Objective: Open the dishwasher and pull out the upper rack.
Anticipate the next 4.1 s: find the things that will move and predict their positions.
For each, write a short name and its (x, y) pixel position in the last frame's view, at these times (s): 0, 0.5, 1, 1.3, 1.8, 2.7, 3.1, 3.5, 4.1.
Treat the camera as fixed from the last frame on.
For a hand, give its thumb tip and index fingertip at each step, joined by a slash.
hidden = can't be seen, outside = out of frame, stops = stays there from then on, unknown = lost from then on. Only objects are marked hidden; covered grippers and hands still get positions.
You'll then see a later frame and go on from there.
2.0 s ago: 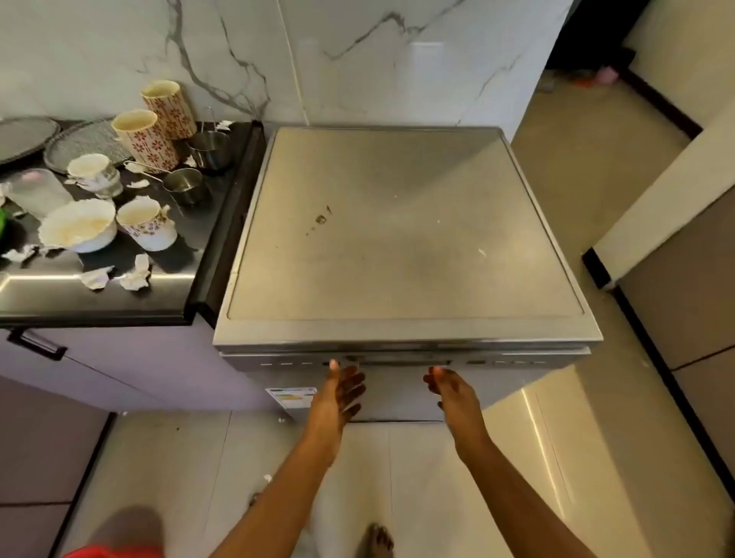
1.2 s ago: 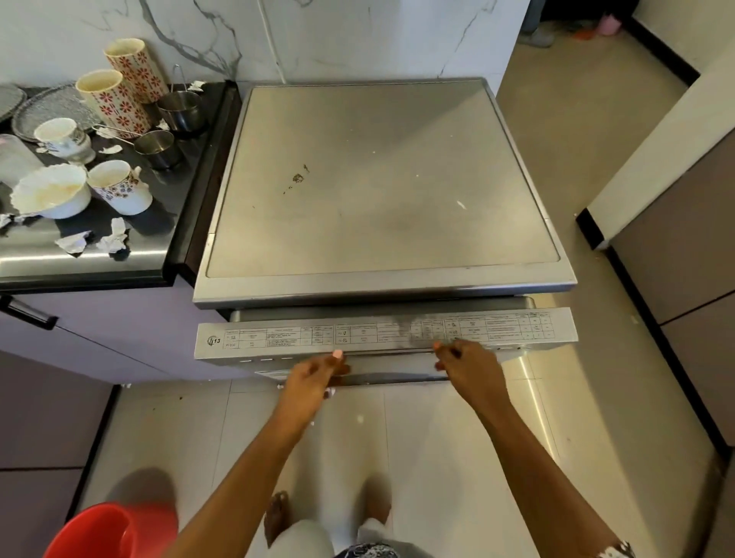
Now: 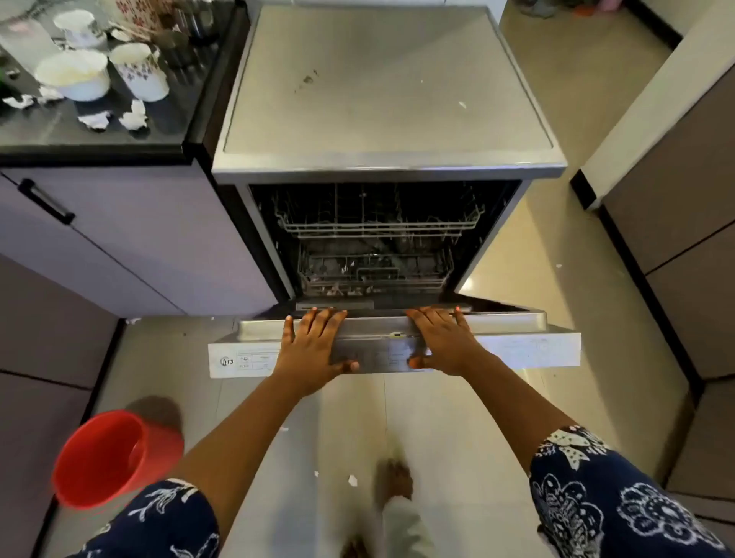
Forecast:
steel dishwasher door: (390, 339) (384, 403) stops
upper wire dish rack: (379, 213) (379, 213) (379, 213) (379, 213) (379, 213) (379, 213) (378, 217) (379, 227) (381, 250)
left hand: (357, 357)/(342, 306) (360, 528)/(349, 471) (366, 539)/(348, 499) (360, 531)/(347, 499) (355, 526)/(349, 491) (358, 253)/(350, 225) (359, 248)/(347, 229) (355, 270)/(346, 259) (350, 323)/(349, 320)
right hand: (405, 359)/(408, 307) (405, 552)/(406, 476) outside/(396, 503) (394, 556)/(394, 501) (391, 521)/(392, 486) (400, 253)/(405, 225) (396, 243)/(401, 225) (403, 263)/(404, 260) (413, 318)/(416, 318)

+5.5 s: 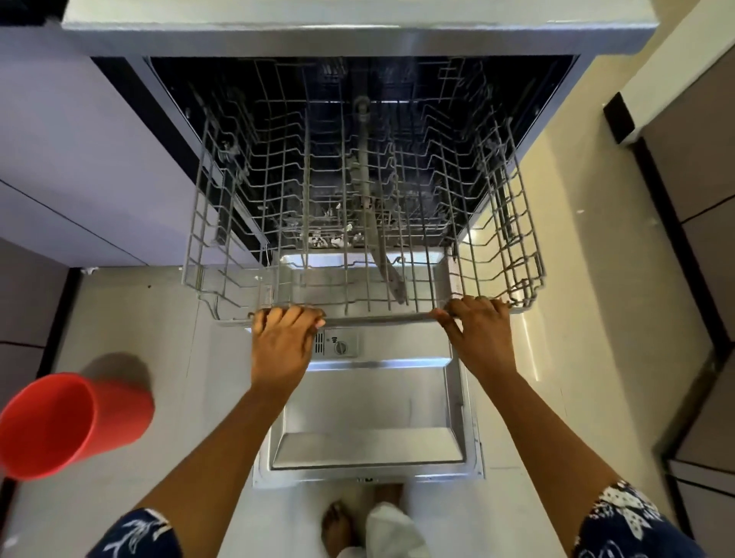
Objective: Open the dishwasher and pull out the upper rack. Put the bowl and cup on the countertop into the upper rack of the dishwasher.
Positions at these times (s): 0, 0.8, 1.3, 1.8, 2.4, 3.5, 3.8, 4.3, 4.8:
upper wire dish rack: (365, 207) (365, 228) (378, 225) stops
white scalloped bowl: hidden hidden outside outside outside outside outside outside (22, 266)
small white floral cup: outside outside outside outside outside outside outside (224, 268) (316, 298)
left hand: (312, 322)/(315, 317) (325, 361)/(323, 364) (19, 262)/(80, 259) outside outside outside outside outside outside/(84, 246)
right hand: (438, 310)/(448, 320) (446, 348)/(451, 357) (183, 253)/(202, 258) outside outside outside outside (192, 256)/(251, 235) (288, 312)/(329, 283)

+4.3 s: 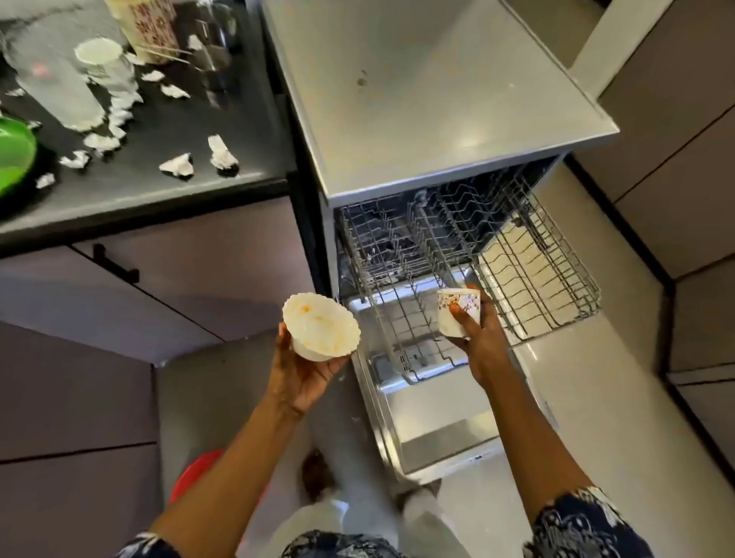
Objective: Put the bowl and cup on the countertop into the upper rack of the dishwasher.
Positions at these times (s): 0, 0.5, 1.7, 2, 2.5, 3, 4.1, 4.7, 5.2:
white scalloped bowl: (322, 327) (398, 336) (399, 345) (428, 341) (422, 351) (422, 341) (410, 344) (407, 342) (408, 332)
small white floral cup: (458, 312) (472, 319) (440, 335) (453, 336) (450, 340) (490, 307) (472, 326) (465, 318) (468, 316)
left hand: (296, 324)/(328, 305) (386, 342)/(395, 319) (386, 350)/(391, 329) (420, 349)/(418, 328) (413, 355)/(410, 337) (413, 348)/(412, 327) (399, 350)/(401, 332) (394, 349)/(397, 330) (395, 337)/(400, 319)
right hand: (450, 309)/(465, 289) (463, 332)/(474, 307) (439, 352)/(441, 318) (456, 338)/(450, 331) (466, 354)/(453, 319) (492, 324)/(493, 290) (482, 343)/(469, 312) (475, 333)/(463, 306) (472, 332)/(466, 299)

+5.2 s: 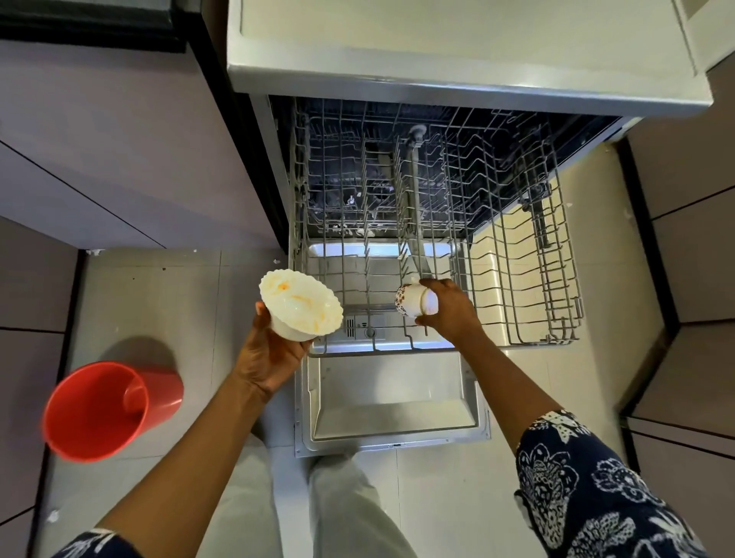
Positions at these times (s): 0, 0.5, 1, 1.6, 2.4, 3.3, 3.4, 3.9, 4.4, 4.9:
white scalloped bowl: (301, 305) (364, 318) (360, 314) (360, 313) (380, 315) (483, 299) (468, 297) (446, 302) (447, 300) hidden
left hand: (269, 307)/(303, 284) (380, 354)/(360, 286) (376, 344)/(352, 288) (377, 339)/(348, 287) (405, 352)/(364, 277) (338, 291)/(317, 242) (335, 296)/(314, 245) (327, 296)/(306, 244) (331, 294)/(315, 246) outside
right hand: (416, 322)/(423, 280) (412, 315)/(433, 280) (411, 312)/(433, 280) (399, 312)/(403, 277) (411, 320)/(400, 316) (471, 289)/(502, 288) (453, 298)/(489, 284) (435, 316)/(465, 287) (435, 314)/(460, 273) (195, 51)/(208, 37)

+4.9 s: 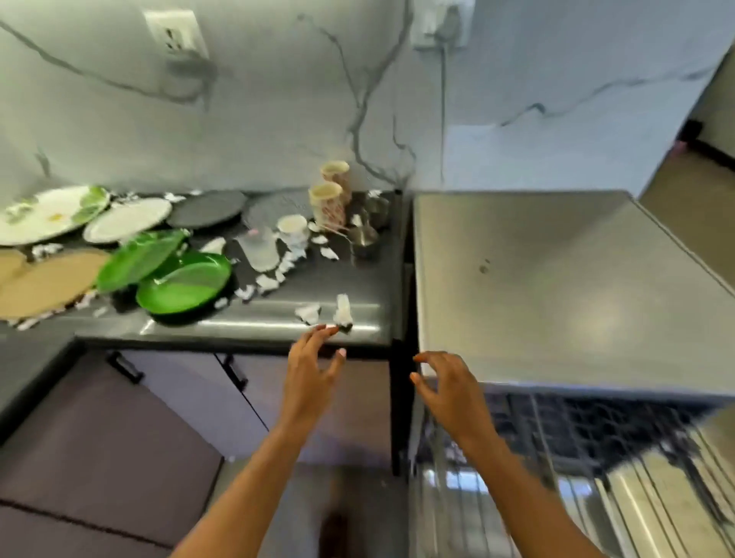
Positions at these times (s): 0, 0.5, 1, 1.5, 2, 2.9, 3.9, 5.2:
small steel measuring cup: (363, 239) (363, 239) (373, 231) (357, 210) (323, 197) (393, 467) (546, 482) (554, 499)
larger steel measuring cup: (377, 211) (377, 211) (377, 211) (377, 211) (378, 200) outside (608, 504) (601, 511)
left hand: (342, 351)/(337, 329) (302, 269)/(301, 252) (325, 226)/(330, 229) (324, 222)/(333, 220) (294, 219)/(304, 215) (329, 498)/(351, 494) (523, 534)/(536, 520) (536, 547)/(545, 534)
right hand: (413, 376)/(416, 363) (351, 256)/(378, 222) (359, 244)/(381, 218) (364, 209)/(373, 188) (364, 216)/(391, 188) outside/(558, 532) (601, 527)/(606, 470) (597, 540)/(594, 477)

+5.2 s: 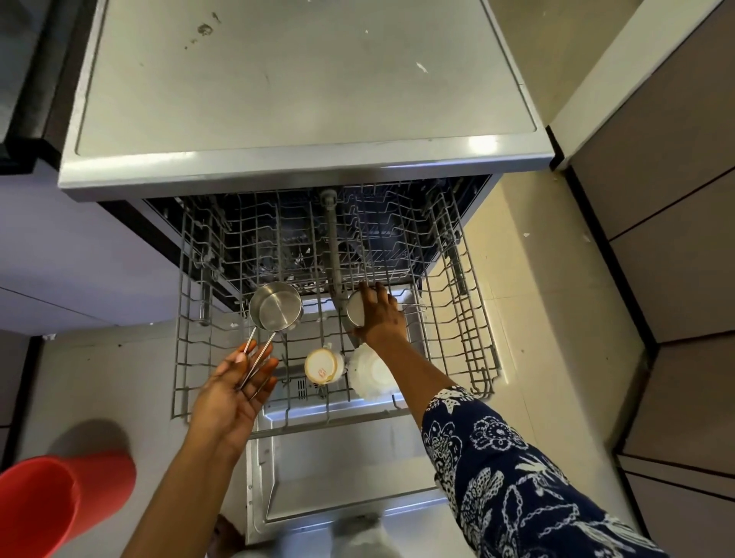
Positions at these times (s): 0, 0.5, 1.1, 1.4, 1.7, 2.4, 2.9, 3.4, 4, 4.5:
small steel measuring cup: (276, 306) (275, 312) (288, 318) (297, 322) (301, 319) (330, 314) (375, 326) (397, 244) (360, 266) (364, 271)
larger steel measuring cup: (362, 308) (357, 310) (356, 311) (355, 312) (377, 309) stops
left hand: (243, 353)/(258, 340) (244, 361)/(258, 347) (257, 366)/(271, 353) (266, 369)/(279, 355) (270, 365)/(282, 353) (295, 359)/(307, 346) (328, 364)/(342, 356) (312, 413)/(290, 389) (309, 411)/(294, 389) (310, 409)/(296, 393)
right hand: (356, 332)/(364, 281) (364, 339)/(375, 281) (408, 334)/(391, 309) (414, 325)/(400, 308) (426, 306)/(417, 298) (377, 313)/(371, 302) (385, 336)/(364, 305) (379, 265)/(398, 220) (361, 287)/(357, 243) (363, 292)/(364, 248)

